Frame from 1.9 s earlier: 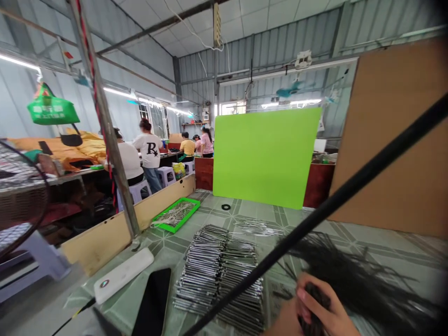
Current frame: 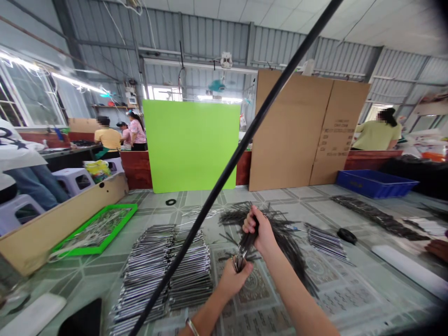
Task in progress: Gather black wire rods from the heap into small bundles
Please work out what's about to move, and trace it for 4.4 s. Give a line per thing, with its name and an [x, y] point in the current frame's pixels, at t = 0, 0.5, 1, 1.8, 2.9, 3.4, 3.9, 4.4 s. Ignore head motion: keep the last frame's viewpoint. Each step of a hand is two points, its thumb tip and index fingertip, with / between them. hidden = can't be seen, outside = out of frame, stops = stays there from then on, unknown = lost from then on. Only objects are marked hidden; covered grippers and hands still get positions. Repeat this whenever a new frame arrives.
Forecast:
bundle of black wire rods: [248, 240] [254, 244] [249, 252] [255, 245] [247, 249] [258, 240] [257, 245] [258, 245]
bundle of silver metal rods: [238, 264] [233, 257] [240, 265] [240, 264] [239, 267] [236, 263] [240, 262] [236, 262]
left hand: [252, 264]/[245, 272] [248, 263]/[241, 256] [260, 279]/[246, 263] [256, 270]/[251, 275] [257, 267]/[248, 270] [247, 259]/[244, 267] [250, 263]/[252, 274] [246, 258]/[248, 271]
right hand: [252, 207]/[253, 218] [251, 216]/[255, 228] [240, 234]/[243, 241] [253, 217]/[253, 227] [240, 220]/[243, 230] [254, 209]/[256, 220] [258, 220]/[260, 229] [265, 219]/[264, 228]

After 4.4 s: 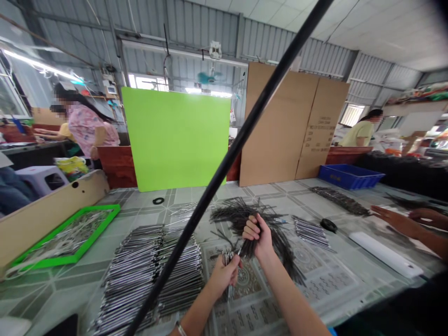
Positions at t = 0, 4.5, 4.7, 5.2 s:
left hand: [239, 255]/[240, 267] [247, 267]/[241, 264] [239, 256]/[236, 264] [241, 255]/[237, 264]
right hand: [257, 215]/[256, 224] [249, 225]/[249, 234] [260, 216]/[260, 226] [261, 219]/[258, 229]

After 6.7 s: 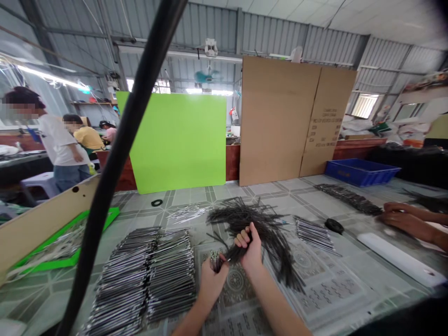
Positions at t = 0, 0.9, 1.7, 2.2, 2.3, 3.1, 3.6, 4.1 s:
bundle of black wire rods: [240, 247] [244, 246] [277, 237] [263, 226] [262, 227] [259, 229] hidden hidden
left hand: [226, 262]/[226, 263] [228, 256]/[227, 260] [228, 256]/[225, 265] [224, 253]/[222, 261] [224, 253]/[222, 261] unknown
right hand: [251, 223]/[248, 232] [257, 221]/[255, 230] [298, 221]/[295, 230] [264, 220]/[274, 221] [263, 221]/[275, 219] [265, 225]/[278, 222] [235, 234]/[229, 233] [237, 248]/[232, 252]

